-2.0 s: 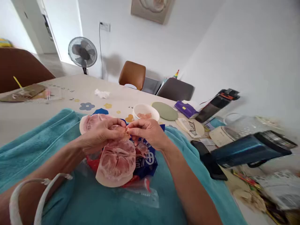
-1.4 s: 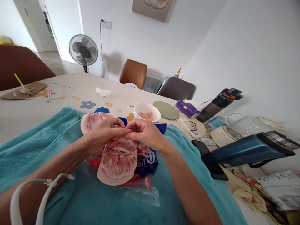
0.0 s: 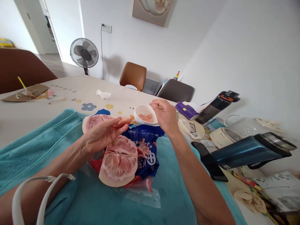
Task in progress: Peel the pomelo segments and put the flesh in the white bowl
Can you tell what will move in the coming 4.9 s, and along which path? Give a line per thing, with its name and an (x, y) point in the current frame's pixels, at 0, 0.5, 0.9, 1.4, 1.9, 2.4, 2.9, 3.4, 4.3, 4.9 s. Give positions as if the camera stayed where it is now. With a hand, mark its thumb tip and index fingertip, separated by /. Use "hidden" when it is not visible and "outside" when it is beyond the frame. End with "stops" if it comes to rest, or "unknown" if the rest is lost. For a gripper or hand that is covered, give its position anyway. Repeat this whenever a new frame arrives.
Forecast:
pink pomelo segment: (123, 122) (125, 124) (125, 123) (126, 127) (124, 128) (123, 132) (117, 132) (121, 129) (125, 127) (122, 128)
left hand: (122, 119)/(126, 118) (125, 118)/(134, 123) (128, 121)/(129, 121) (127, 123)/(126, 126) (129, 123)/(127, 127) (129, 128)/(128, 135) (126, 120)/(120, 131) (129, 124)/(122, 132) (132, 126)/(130, 126) (129, 126)/(128, 130)
right hand: (152, 104)/(149, 108) (132, 121)/(129, 118) (127, 126)/(126, 118) (133, 124)/(124, 120) (127, 128)/(128, 123) (133, 128)/(131, 128) (135, 124)/(131, 124) (130, 127)/(127, 123) (130, 127)/(127, 128) (130, 129)/(127, 130)

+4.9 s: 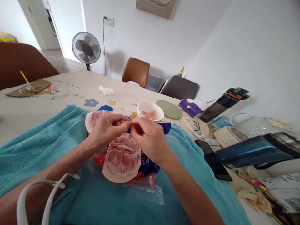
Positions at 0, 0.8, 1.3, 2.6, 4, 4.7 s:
left hand: (134, 123)/(132, 127) (134, 124)/(128, 130) (130, 120)/(118, 131) (130, 118)/(123, 126) (129, 122)/(129, 121) (131, 121)/(118, 128)
right hand: (134, 126)/(130, 126) (136, 127)/(133, 130) (134, 124)/(135, 122) (151, 110)/(150, 111) (132, 119)/(128, 122) (132, 123)/(127, 126)

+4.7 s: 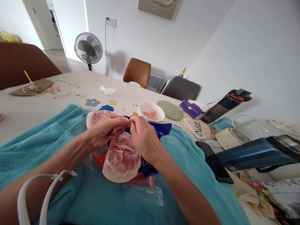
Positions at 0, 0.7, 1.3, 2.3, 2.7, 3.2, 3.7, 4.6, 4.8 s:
pink pomelo segment: (126, 122) (134, 108) hidden hidden hidden hidden hidden hidden hidden
left hand: (131, 121)/(118, 128) (142, 106)/(136, 111) (156, 109)/(152, 110) (158, 108)/(153, 111) (157, 109)/(153, 111) (161, 111)/(158, 112) (163, 109)/(157, 110) (150, 110)/(149, 111) (154, 107)/(147, 109)
right hand: (132, 123)/(128, 126) (157, 108)/(156, 109) (168, 104)/(166, 107) (166, 105)/(164, 108) (165, 105)/(163, 107) (164, 107)/(163, 108) (165, 106)/(165, 107) (175, 98)/(173, 101) (174, 99)/(172, 103)

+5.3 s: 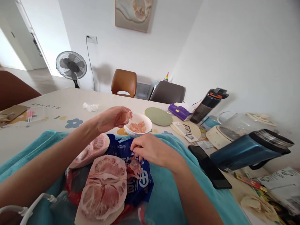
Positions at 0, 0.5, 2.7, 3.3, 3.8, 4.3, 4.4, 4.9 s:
pink pomelo segment: (125, 117) (126, 123) (127, 118) (130, 119) (133, 123) (134, 122) (135, 122) (134, 125)
left hand: (130, 113)/(131, 115) (126, 121)/(130, 119) (130, 122)/(130, 113) (131, 124)/(131, 111) (132, 125)/(136, 113) (136, 124)/(140, 117) (136, 122)/(140, 121) (136, 120)/(138, 127)
right hand: (138, 150)/(135, 157) (135, 122)/(132, 128) (140, 149)/(130, 132) (136, 125)/(133, 126) (139, 128)/(137, 131) (135, 129)/(134, 133) (136, 130)/(136, 134) (138, 130)/(138, 131)

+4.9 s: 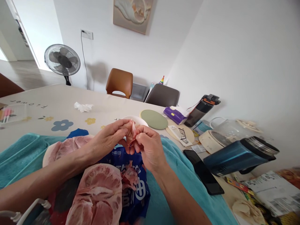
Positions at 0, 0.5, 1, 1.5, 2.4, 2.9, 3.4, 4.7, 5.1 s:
pink pomelo segment: (133, 132) (129, 131) (131, 140) (132, 138) (147, 128) (144, 126) (142, 126) (143, 124) (146, 126)
left hand: (135, 126)/(136, 135) (131, 131)/(135, 125) (132, 137)/(136, 140) (128, 127)/(133, 135) (138, 126)/(136, 127) (134, 120)/(134, 124) (135, 122)/(141, 114) (138, 123)/(140, 124) (147, 118)/(141, 121)
right hand: (136, 138)/(137, 139) (129, 130)/(133, 129) (135, 137)/(129, 139) (136, 135)/(136, 137) (152, 127)/(155, 132) (148, 125)/(149, 130) (147, 125)/(147, 130) (149, 121)/(147, 126) (150, 123)/(146, 126)

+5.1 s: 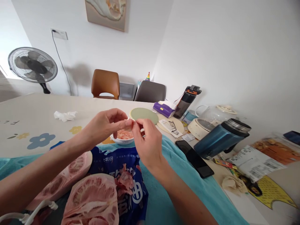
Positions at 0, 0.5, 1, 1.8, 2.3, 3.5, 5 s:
pink pomelo segment: (133, 126) (126, 135) (123, 140) (123, 141) (125, 139) (129, 133) (141, 123)
left hand: (132, 119)/(128, 122) (128, 132)/(129, 137) (122, 135)/(126, 137) (123, 130)/(125, 139) (118, 130)/(126, 131) (127, 119)/(128, 120) (128, 124)/(125, 125)
right hand: (136, 122)/(133, 127) (131, 127)/(126, 131) (128, 128)/(124, 133) (126, 127)/(125, 130) (129, 124)/(128, 128) (133, 121)/(131, 126) (144, 114)/(143, 115)

